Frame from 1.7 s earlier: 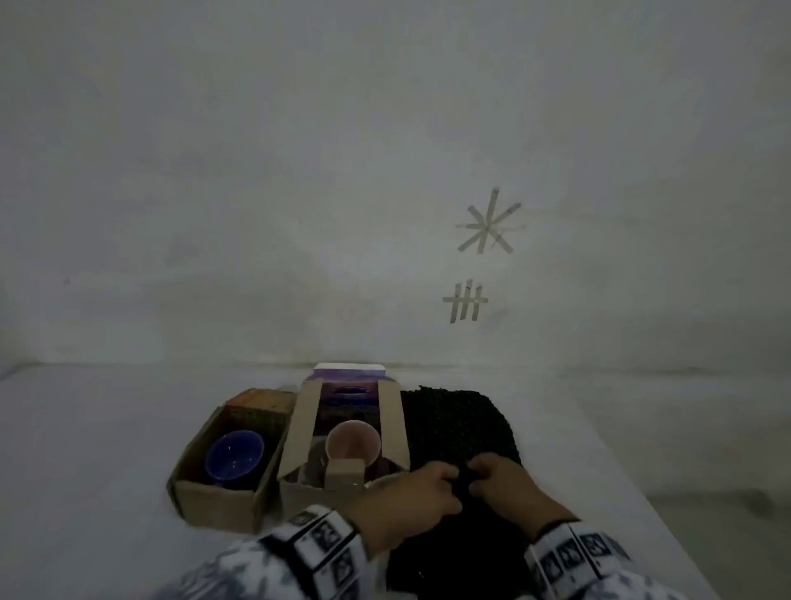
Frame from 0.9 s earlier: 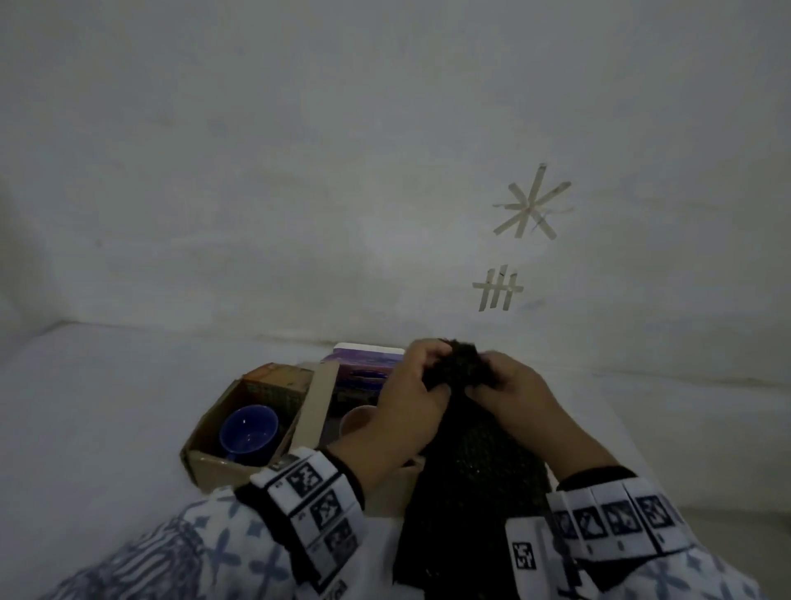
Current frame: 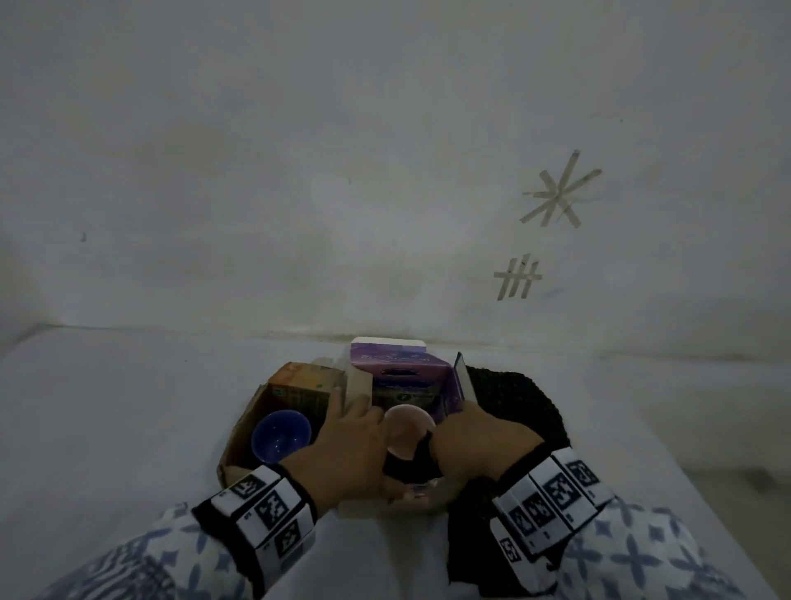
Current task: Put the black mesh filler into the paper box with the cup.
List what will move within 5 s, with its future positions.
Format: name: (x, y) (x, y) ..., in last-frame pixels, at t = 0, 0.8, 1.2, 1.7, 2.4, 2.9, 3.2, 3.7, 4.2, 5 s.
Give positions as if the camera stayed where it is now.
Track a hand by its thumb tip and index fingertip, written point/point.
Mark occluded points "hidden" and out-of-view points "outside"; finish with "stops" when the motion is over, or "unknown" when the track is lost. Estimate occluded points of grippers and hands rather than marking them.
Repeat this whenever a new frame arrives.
black mesh sheet: (414, 464) (432, 458) stops
black mesh sheet: (509, 427) (509, 427) (543, 474) (527, 405) (405, 381) (393, 391) (403, 389) stops
black mesh sheet: hidden hidden hidden hidden (529, 413) (529, 413) (529, 413) (523, 466) (568, 441) (400, 432)
left hand: (409, 484)/(394, 418) (433, 497)/(439, 453) (434, 440)/(445, 446) (489, 379)/(474, 332) (398, 400)/(394, 365) (391, 450)/(391, 418) (390, 441)/(395, 420) (442, 430)/(447, 405) (496, 394)/(467, 331) (376, 427)/(371, 378)
right hand: (445, 459)/(452, 466) (525, 429)/(508, 422) (488, 473)/(489, 472) (483, 346)/(502, 352) (426, 389)/(424, 369) (403, 406)/(415, 384) (445, 370)/(438, 367) (491, 479)/(495, 467) (514, 355)/(529, 369) (404, 418)/(391, 398)

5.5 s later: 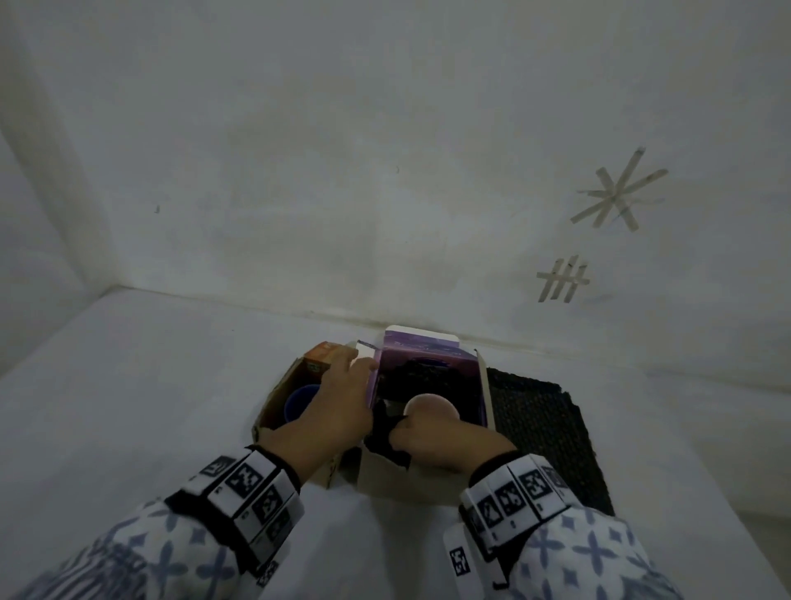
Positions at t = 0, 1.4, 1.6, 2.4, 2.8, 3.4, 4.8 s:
black mesh sheet: (386, 435) (440, 454) (440, 454) hidden hidden hidden hidden
black mesh sheet: (544, 433) (556, 390) (515, 336) (405, 402) (405, 406) (411, 395) hidden
black mesh sheet: hidden hidden hidden (546, 444) (546, 444) (546, 464) (478, 398)
left hand: (371, 403)/(376, 356) (525, 409)/(507, 335) (489, 356)/(484, 313) (383, 424)/(392, 377) (386, 412)/(397, 377) (474, 426)/(483, 389) (465, 353)/(483, 337)
right hand: (391, 440)/(399, 452) (529, 369)/(545, 382) (479, 341)/(474, 324) (394, 394)/(394, 395) (400, 423)/(396, 405) (478, 489)/(498, 468) (502, 357)/(490, 318)

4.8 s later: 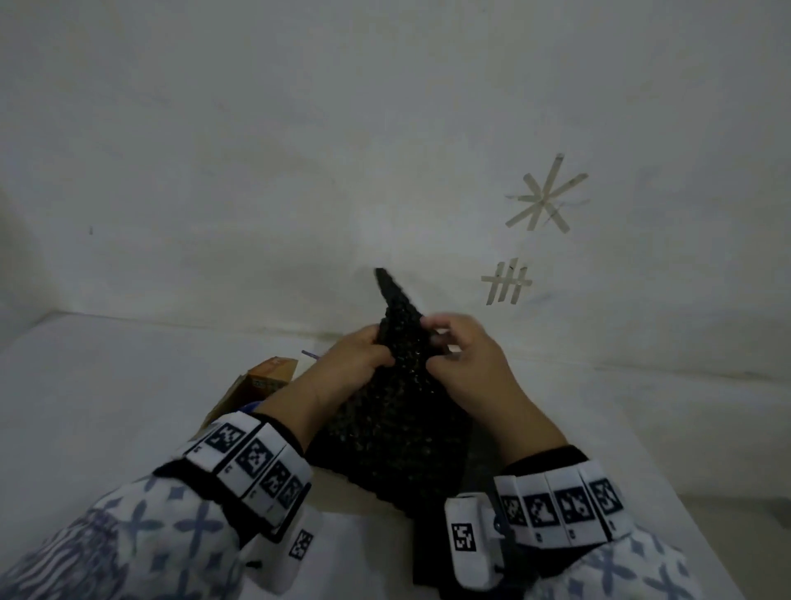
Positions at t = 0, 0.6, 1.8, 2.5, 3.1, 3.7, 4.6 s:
black mesh sheet: (398, 402) (345, 405) (356, 441) (380, 448) (385, 423) (366, 430) (366, 430)
smooth black mesh sheet: hidden (449, 414) (449, 414) (449, 414) (503, 463) (498, 435) (353, 331)
left hand: (395, 358)/(413, 342) (334, 401)/(363, 382) (322, 444)/(324, 440) (343, 432)/(334, 437) (399, 437)/(408, 422) (443, 356)/(489, 420) (349, 324)/(355, 298)
right hand: (429, 360)/(415, 322) (377, 400)/(362, 386) (408, 434)/(401, 431) (431, 404)/(417, 403) (430, 500)/(431, 498) (464, 389)/(461, 395) (427, 309)/(435, 248)

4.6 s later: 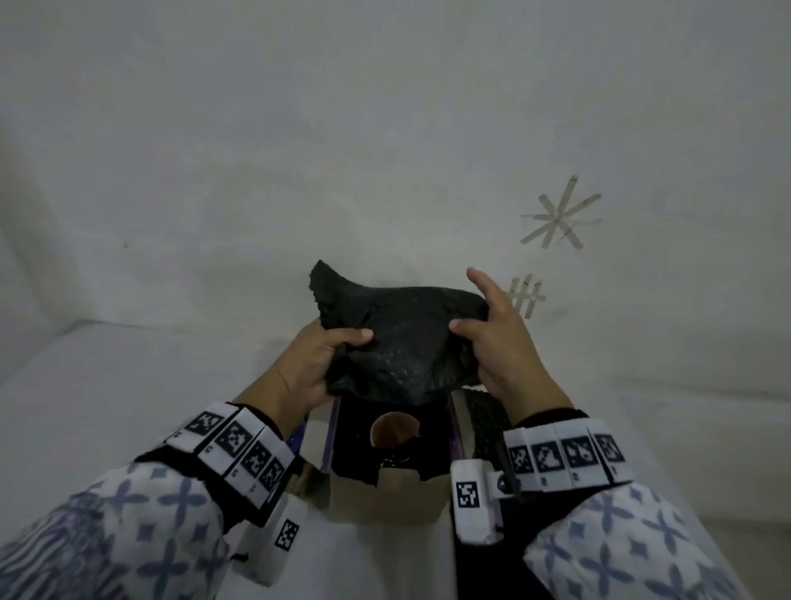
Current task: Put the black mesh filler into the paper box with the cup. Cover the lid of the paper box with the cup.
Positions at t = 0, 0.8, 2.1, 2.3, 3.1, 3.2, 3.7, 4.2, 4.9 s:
cardboard box with purple interior: (389, 455) (389, 455) (389, 455) (389, 455) (389, 455) (389, 455) (389, 455) (389, 455) (391, 434)
smooth black mesh sheet: (402, 340) (384, 413) (385, 430) stops
left hand: (376, 335)/(381, 310) (367, 451)/(369, 404) (358, 465)/(361, 430) (364, 444)/(370, 417) (364, 454)/(366, 429) (354, 437)/(356, 431) (350, 446)/(340, 445) (354, 460)/(360, 443) (344, 380)/(340, 369)
right hand: (450, 323)/(458, 265) (412, 442)/(413, 406) (424, 459)/(407, 426) (415, 442)/(405, 422) (422, 430)/(418, 408) (422, 448)/(421, 441) (404, 440)/(415, 415) (417, 455)/(417, 439) (447, 406)/(437, 403)

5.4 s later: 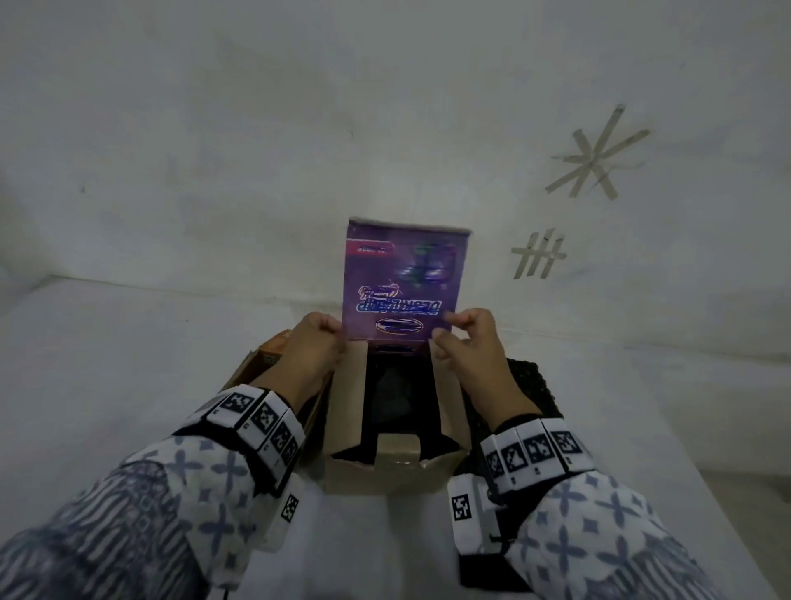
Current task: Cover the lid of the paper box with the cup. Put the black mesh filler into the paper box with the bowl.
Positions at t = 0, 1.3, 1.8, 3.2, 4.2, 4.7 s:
cardboard box with purple interior: (395, 402) (403, 432) (401, 433) (400, 419) stops
black mesh sheet: (519, 414) (519, 414) (519, 414) (519, 414) (510, 454) (519, 422)
left hand: (339, 343)/(347, 330) (358, 413)/(359, 389) (350, 444)/(353, 434) (385, 465)/(383, 421) (439, 441)/(441, 398) (453, 403)/(444, 364)
right hand: (436, 328)/(454, 318) (421, 449)/(410, 440) (425, 484)/(408, 469) (417, 465)/(422, 460) (493, 489)/(496, 470) (521, 397)/(521, 404)

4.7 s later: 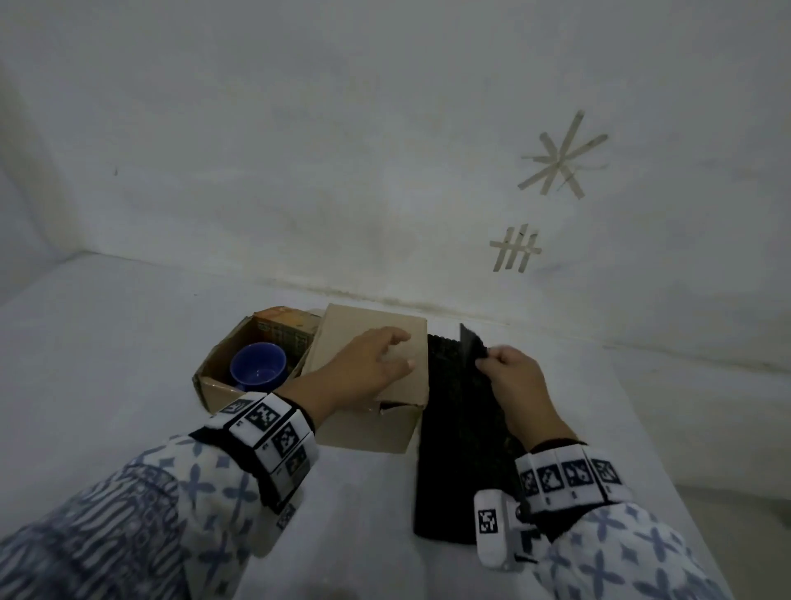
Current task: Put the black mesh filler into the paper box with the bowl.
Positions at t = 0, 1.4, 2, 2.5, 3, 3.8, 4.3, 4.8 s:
black mesh sheet: (480, 390) (239, 394) (251, 390) (263, 386) hidden hidden hidden hidden
black mesh sheet: hidden (467, 419) (467, 419) (475, 431) (323, 327) (257, 355) (255, 360) (260, 355)
left hand: (412, 358)/(410, 329) (237, 395)/(234, 377) (321, 344)/(336, 332) (387, 380)/(396, 358) (310, 314)/(313, 305) (247, 367)/(256, 346) (245, 376)/(256, 342) (243, 369)/(263, 342)
right hand: (476, 361)/(475, 366) (240, 409)/(259, 408) (459, 428)/(466, 431) (471, 414)/(476, 435) (325, 304)/(337, 277) (267, 349)/(278, 356) (255, 345)/(272, 344) (279, 319)/(275, 327)

